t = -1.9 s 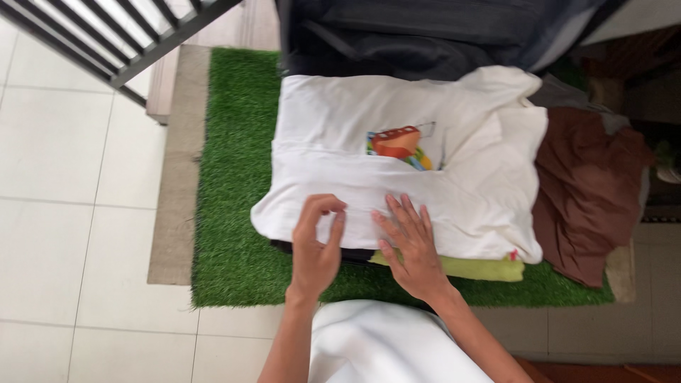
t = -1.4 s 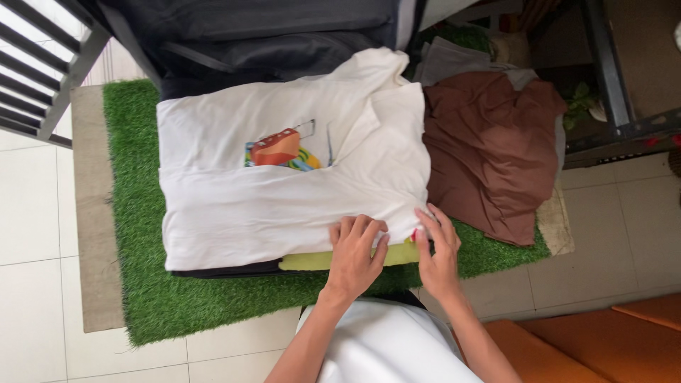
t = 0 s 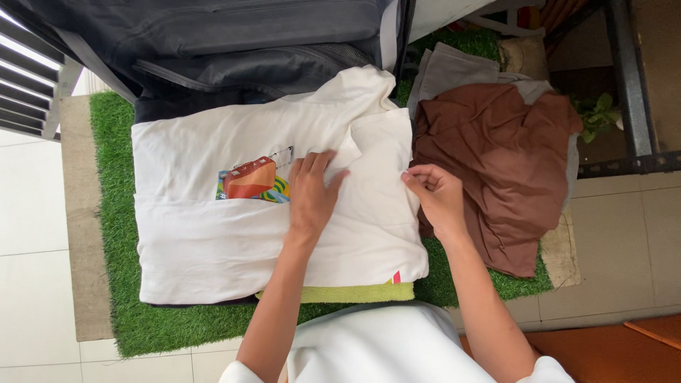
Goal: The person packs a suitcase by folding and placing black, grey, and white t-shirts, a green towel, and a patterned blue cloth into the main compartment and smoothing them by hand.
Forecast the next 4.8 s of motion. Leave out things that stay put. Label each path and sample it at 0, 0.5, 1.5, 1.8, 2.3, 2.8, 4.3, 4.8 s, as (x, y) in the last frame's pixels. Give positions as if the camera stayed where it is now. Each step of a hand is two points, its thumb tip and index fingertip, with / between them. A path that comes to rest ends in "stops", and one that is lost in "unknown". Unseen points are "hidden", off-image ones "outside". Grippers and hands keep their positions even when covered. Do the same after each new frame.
white printed t-shirt: (279, 197) (274, 197) (273, 204) (273, 207) (268, 205) (267, 198) (282, 203) (280, 202)
left hand: (343, 172)/(332, 151) (326, 156)/(308, 137) (376, 238)/(376, 219) (374, 249)/(384, 216) (321, 173)/(303, 146) (311, 152)/(309, 146) (337, 259)/(310, 218) (352, 233)/(348, 205)
right hand: (405, 177)/(406, 172) (405, 194)/(410, 180) (391, 239)/(394, 213) (381, 249)/(394, 212) (398, 205)/(413, 184) (398, 145)/(405, 142) (415, 245)/(419, 222) (364, 238)/(374, 202)

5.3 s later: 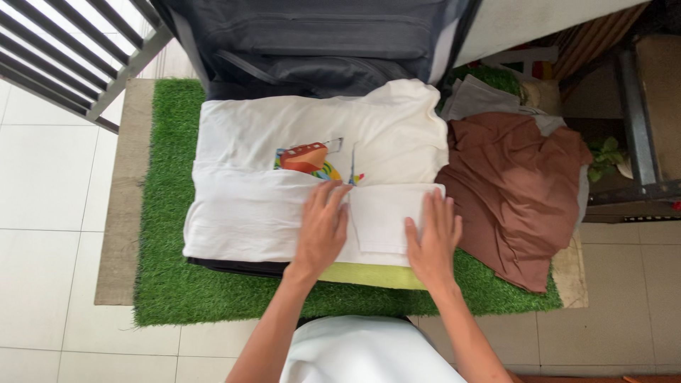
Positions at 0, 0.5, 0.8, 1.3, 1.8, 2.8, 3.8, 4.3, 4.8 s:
white printed t-shirt: (319, 178) (320, 178) (321, 175) (318, 183) (319, 187) (310, 215) (308, 219) (286, 214) (303, 210)
left hand: (344, 208)/(347, 187) (248, 174)/(251, 174) (231, 164)/(230, 167) (220, 123)/(219, 113) (220, 126)/(228, 126) (210, 219)/(202, 207) (193, 178)/(206, 198) (201, 191)/(199, 190) (271, 192)/(269, 187)
right hand: (409, 221)/(429, 193) (336, 187)/(336, 181) (339, 183)/(339, 177) (320, 134)/(318, 120) (331, 115)/(332, 114) (344, 228)/(337, 219) (223, 212)/(217, 191) (228, 207)/(222, 190) (353, 208)/(346, 201)

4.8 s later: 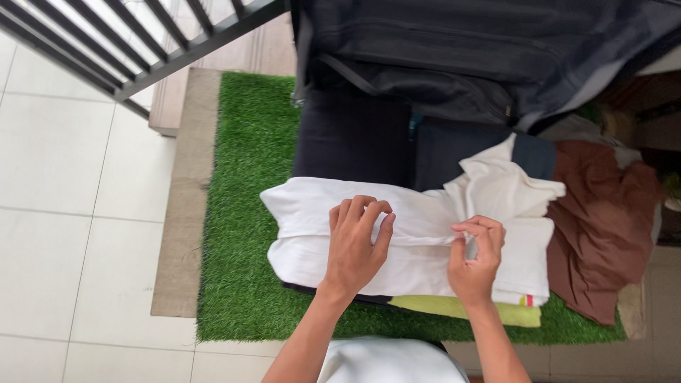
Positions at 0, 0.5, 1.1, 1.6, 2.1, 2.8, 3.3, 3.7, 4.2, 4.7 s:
white printed t-shirt: (415, 236) (412, 244) (420, 240) (423, 238) (431, 242) (429, 241) (416, 247) (433, 242) (435, 236) (439, 238)
left hand: (392, 218)/(390, 212) (489, 198)/(471, 168) (548, 282)/(547, 257) (489, 239)/(496, 224) (524, 273)/(524, 229) (526, 231)/(532, 212) (518, 226)/(525, 207) (512, 312)/(502, 266) (486, 307)/(491, 300) (485, 275)/(494, 270)
right hand: (459, 234)/(455, 227) (480, 255)/(483, 231) (471, 279)/(473, 268) (532, 274)/(521, 260) (541, 236)/(539, 225) (531, 197)/(533, 192) (530, 204)/(535, 201) (549, 259)/(555, 233) (531, 304)/(542, 297) (536, 295)/(540, 276)

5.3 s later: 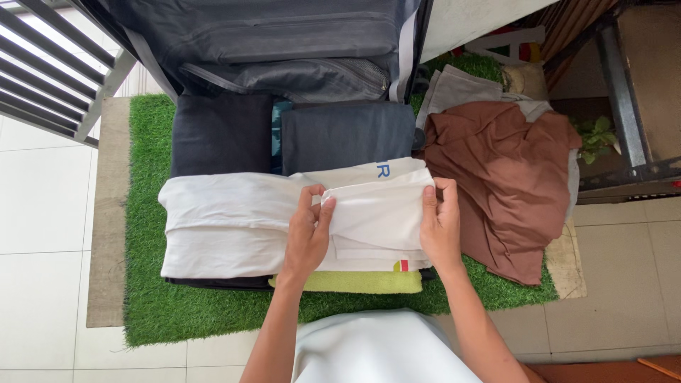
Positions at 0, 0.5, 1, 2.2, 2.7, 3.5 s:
white printed t-shirt: (298, 222) (296, 225) (295, 226) (296, 224) (275, 226) (279, 229)
left hand: (332, 199)/(329, 191) (334, 203)/(320, 181) (332, 221)/(320, 195) (212, 240)/(216, 220) (188, 226)/(187, 218) (196, 251)/(194, 236)
right hand: (427, 187)/(423, 188) (402, 203)/(405, 200) (405, 208)/(414, 192) (323, 238)/(320, 218) (249, 228)/(246, 222) (252, 248)/(249, 244)

